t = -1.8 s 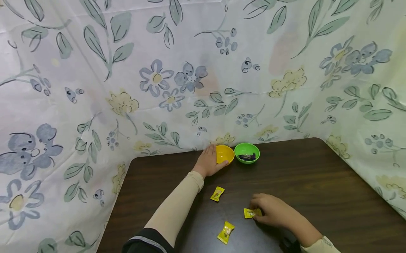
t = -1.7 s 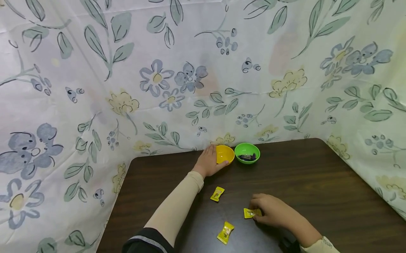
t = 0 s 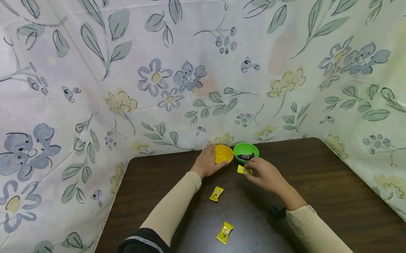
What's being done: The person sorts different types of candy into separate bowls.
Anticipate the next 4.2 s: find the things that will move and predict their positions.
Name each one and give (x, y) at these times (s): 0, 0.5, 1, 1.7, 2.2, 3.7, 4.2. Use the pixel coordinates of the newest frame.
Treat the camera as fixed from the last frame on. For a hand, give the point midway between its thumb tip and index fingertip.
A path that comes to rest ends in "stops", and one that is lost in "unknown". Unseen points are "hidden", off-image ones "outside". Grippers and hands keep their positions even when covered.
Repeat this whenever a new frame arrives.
yellow wrapped candy: (244, 170) (233, 153) (229, 153) (219, 159) stops
yellow wrapped candy: (216, 194) (216, 194) (216, 194) (216, 194) (216, 194) (219, 200) (227, 202)
right hand: (245, 174) (234, 156) (227, 153) (230, 166) (227, 185) (217, 203) (224, 205)

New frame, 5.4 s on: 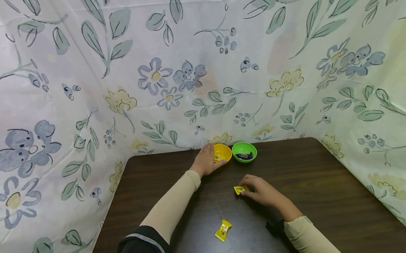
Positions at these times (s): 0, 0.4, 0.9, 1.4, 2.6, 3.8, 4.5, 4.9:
yellow wrapped candy: (241, 190) (243, 182) (242, 163) (233, 155) hidden hidden hidden hidden
right hand: (240, 192) (241, 184) (240, 166) (231, 155) (232, 157) (230, 187) (229, 212) (229, 219)

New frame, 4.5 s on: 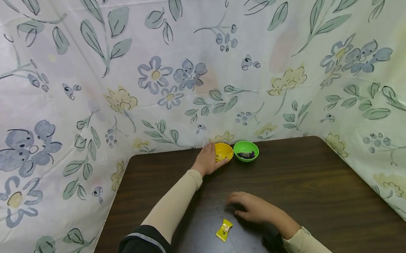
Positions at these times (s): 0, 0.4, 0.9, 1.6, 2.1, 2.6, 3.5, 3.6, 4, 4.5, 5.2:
yellow wrapped candy: (224, 230) (224, 230) (224, 230) (224, 230) (224, 231) (223, 231) (223, 232) (222, 231) (220, 226) (221, 220) (228, 211)
right hand: (230, 212) (230, 219) (227, 227) (223, 233) (222, 234) (221, 236) (220, 236) (220, 235) (218, 230) (219, 223) (225, 215)

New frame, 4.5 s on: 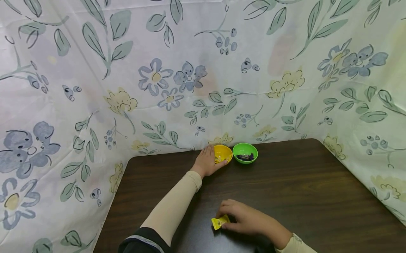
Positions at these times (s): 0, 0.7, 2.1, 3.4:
yellow wrapped candy: (221, 222) (227, 213) (241, 178) (228, 151)
right hand: (218, 225) (225, 217) (239, 180) (228, 152)

